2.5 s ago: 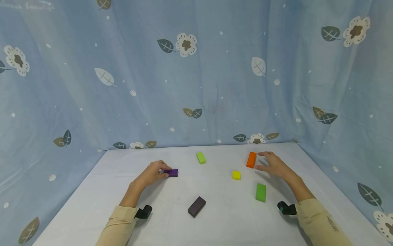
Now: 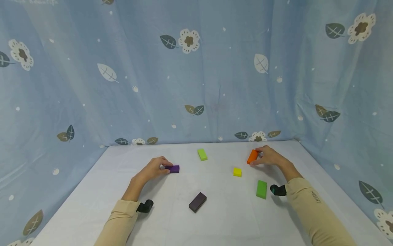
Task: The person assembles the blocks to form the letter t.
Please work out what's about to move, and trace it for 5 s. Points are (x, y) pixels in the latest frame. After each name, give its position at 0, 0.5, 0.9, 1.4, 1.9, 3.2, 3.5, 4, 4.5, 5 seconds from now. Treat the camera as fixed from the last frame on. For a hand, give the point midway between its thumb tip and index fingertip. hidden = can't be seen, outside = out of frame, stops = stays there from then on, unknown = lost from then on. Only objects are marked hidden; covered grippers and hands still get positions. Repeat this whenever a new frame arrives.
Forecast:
orange rectangular block: (252, 156) (253, 157) (253, 157) (253, 157) (253, 156) (245, 154) (243, 154) (238, 155) (232, 157) (228, 159)
right hand: (254, 158) (254, 159) (254, 159) (253, 159) (254, 158) (244, 156) (242, 155) (237, 157) (231, 159) (227, 161)

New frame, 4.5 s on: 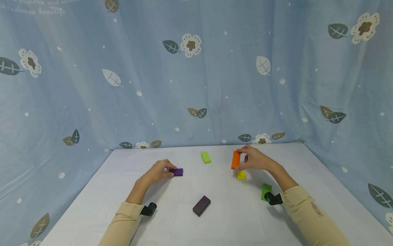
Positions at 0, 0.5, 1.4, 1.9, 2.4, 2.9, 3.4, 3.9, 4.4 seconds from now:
orange rectangular block: (236, 160) (232, 162) (225, 165) (223, 166) (219, 169) (215, 173) (212, 176) (211, 179) (210, 180)
right hand: (235, 161) (231, 163) (223, 166) (221, 167) (217, 170) (212, 174) (210, 177) (208, 180) (208, 182)

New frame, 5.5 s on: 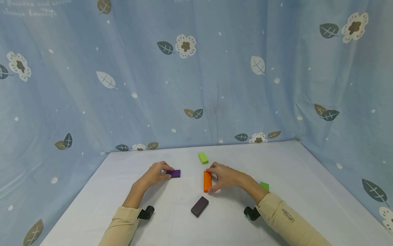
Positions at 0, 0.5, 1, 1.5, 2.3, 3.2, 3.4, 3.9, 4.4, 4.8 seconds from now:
purple rectangular block: (174, 174) (174, 174) (174, 174) (174, 174) (174, 174) (176, 174) (177, 174) (178, 173) (181, 172) (186, 172)
left hand: (170, 175) (170, 175) (170, 175) (170, 175) (169, 176) (171, 175) (172, 175) (173, 175) (176, 174) (181, 173)

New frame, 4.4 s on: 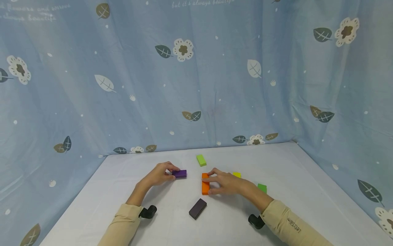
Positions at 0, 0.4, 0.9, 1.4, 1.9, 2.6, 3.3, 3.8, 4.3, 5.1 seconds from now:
purple rectangular block: (179, 174) (184, 173) (187, 172) (190, 171) (193, 169) (198, 169) stops
left hand: (174, 176) (179, 175) (182, 174) (185, 172) (189, 171) (194, 170) stops

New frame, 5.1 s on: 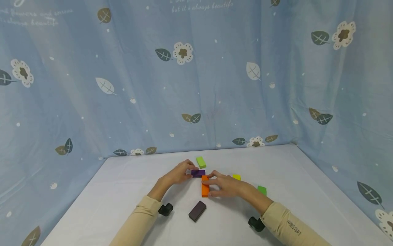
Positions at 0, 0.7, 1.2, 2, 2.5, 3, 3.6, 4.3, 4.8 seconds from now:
right hand: (203, 191) (203, 191) (203, 190) (203, 190) (201, 195) (198, 205) (198, 211) stops

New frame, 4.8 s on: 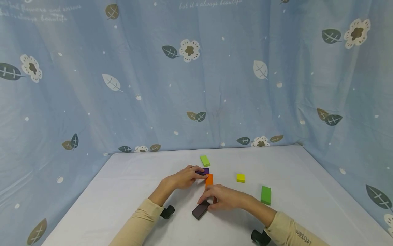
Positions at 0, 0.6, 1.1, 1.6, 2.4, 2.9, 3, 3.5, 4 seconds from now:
dark brown rectangular block: (201, 210) (201, 210) (201, 209) (202, 207) (205, 201) (207, 196) (208, 195) (210, 190) (214, 184)
right hand: (202, 209) (203, 210) (203, 210) (204, 208) (207, 202) (209, 198) (210, 197) (212, 192) (216, 186)

